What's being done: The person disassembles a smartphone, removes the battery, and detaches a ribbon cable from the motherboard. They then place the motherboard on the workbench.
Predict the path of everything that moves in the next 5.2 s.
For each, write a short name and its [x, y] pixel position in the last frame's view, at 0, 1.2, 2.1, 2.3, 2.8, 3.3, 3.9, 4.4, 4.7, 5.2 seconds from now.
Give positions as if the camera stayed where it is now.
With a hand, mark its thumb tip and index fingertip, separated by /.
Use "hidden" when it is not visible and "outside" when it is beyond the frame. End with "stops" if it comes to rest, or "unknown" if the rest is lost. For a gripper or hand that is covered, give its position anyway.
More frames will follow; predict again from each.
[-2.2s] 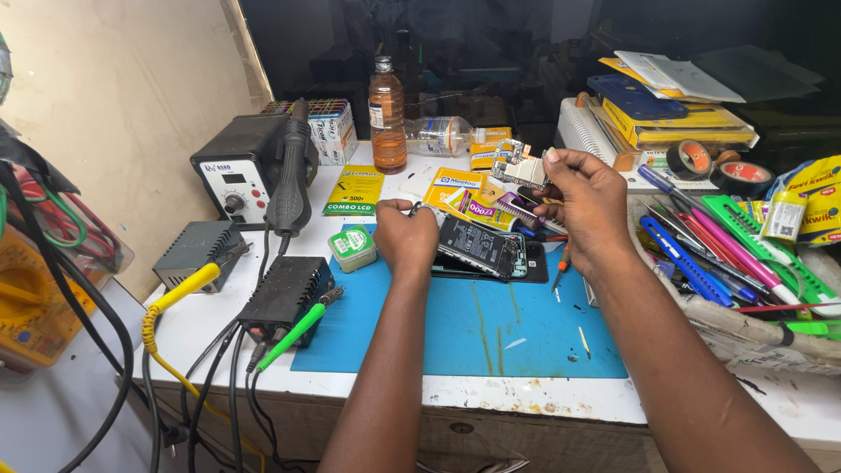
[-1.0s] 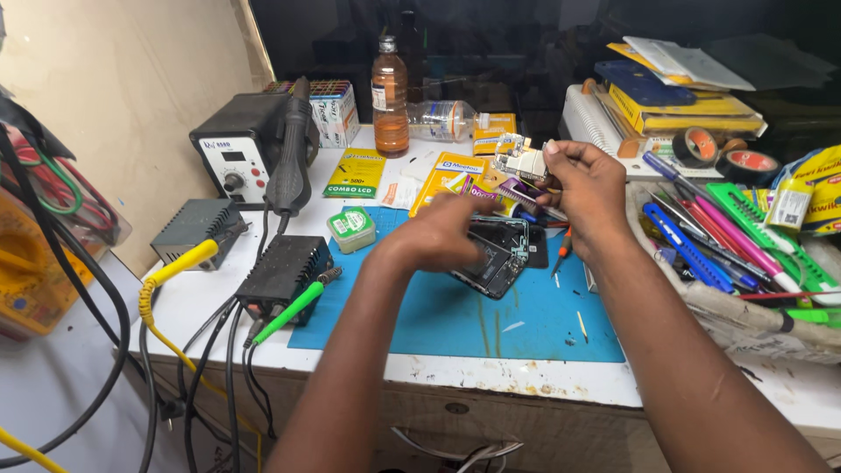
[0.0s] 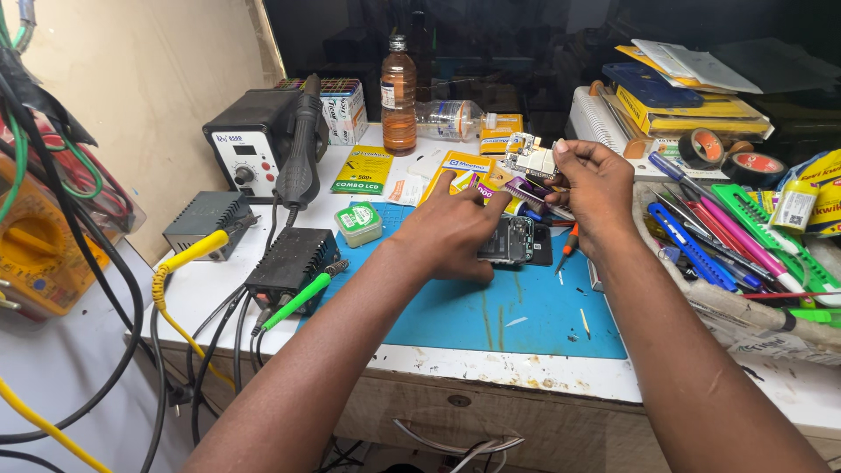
phone motherboard with metal shields: [531, 156] [523, 163] [494, 191] [491, 193] [488, 198] [473, 198] [482, 180] stops
left hand: [482, 273]/[499, 189] [463, 180]/[478, 170] [485, 194]/[484, 191] [482, 188]/[483, 190] [473, 177]/[480, 187] [471, 175]/[482, 187] [484, 190]/[486, 173] [485, 192]/[487, 172] [487, 194]/[487, 177] [487, 196]/[489, 179]
right hand: [558, 145]/[556, 151] [549, 151]/[546, 156] [509, 177]/[509, 178] [505, 178]/[505, 179] [501, 181]/[504, 180] [486, 194]/[493, 188] [493, 190]/[497, 179] stops

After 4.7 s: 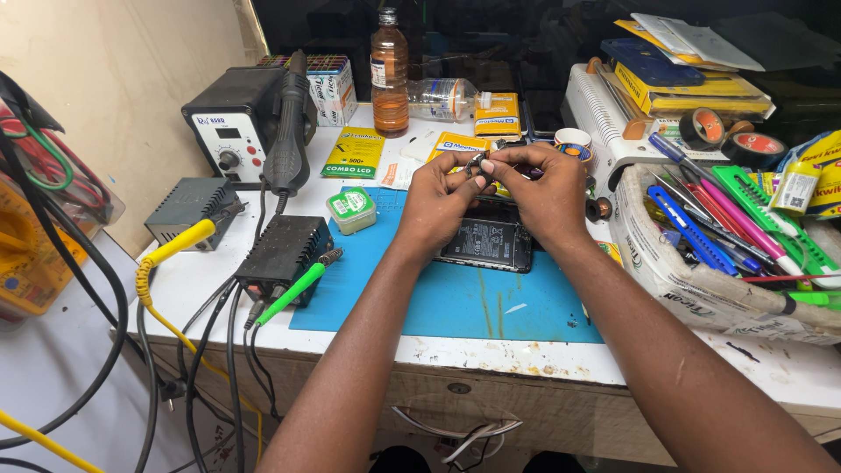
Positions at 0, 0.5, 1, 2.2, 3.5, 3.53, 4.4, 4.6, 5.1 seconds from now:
phone motherboard with metal shields: [480, 166] [483, 167] [480, 159] [478, 162] [476, 160] [476, 160] [492, 170] [495, 170] [508, 149]
left hand: [485, 180]/[485, 162] [485, 182]/[487, 164] [482, 177]/[483, 155] [476, 175]/[477, 158] [468, 172]/[469, 157] [465, 172]/[466, 157] [470, 155]/[481, 173] [445, 139]/[478, 167] [410, 128]/[459, 158]
right hand: [488, 167]/[494, 158] [488, 169]/[495, 165] [486, 161]/[492, 154] [485, 165]/[489, 157] [505, 151]/[502, 153] [505, 152]/[503, 154] [508, 164]/[507, 166] [510, 162]/[507, 163] [528, 144]/[524, 148]

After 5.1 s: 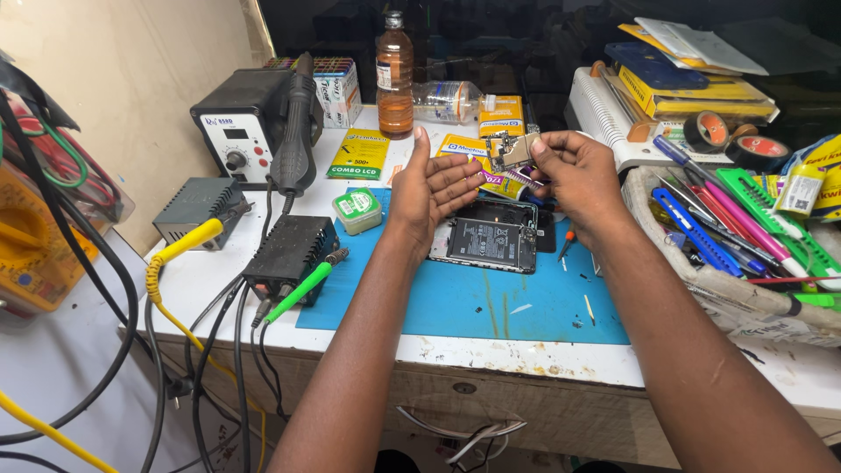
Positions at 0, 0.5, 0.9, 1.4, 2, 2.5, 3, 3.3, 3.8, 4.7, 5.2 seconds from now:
phone motherboard with metal shields: [514, 151] [522, 149] [525, 152] [537, 146] [546, 143] [544, 142] [542, 146] [514, 164] [470, 262] [474, 283] [515, 303]
opened smartphone frame with battery: [480, 243] [480, 243] [483, 249] [486, 238] [491, 213] [499, 229] [497, 225] [497, 252] stops
left hand: [416, 130]/[464, 159] [423, 129]/[449, 154] [483, 269]/[482, 221] [472, 267]/[485, 194] [502, 242]/[487, 185] [513, 261]/[493, 207] [508, 247]/[490, 199] [470, 178]/[461, 171] [457, 245]/[455, 231] [491, 297]/[464, 266] [537, 331]/[505, 289]
right hand: [534, 145]/[529, 150] [540, 144]/[539, 146] [545, 147]/[548, 146] [559, 143]/[564, 142] [565, 140]/[567, 140] [565, 139]/[568, 139] [563, 141]/[566, 142] [533, 160]/[531, 159] [472, 292]/[477, 277] [562, 253]/[564, 243] [583, 304]/[561, 276]

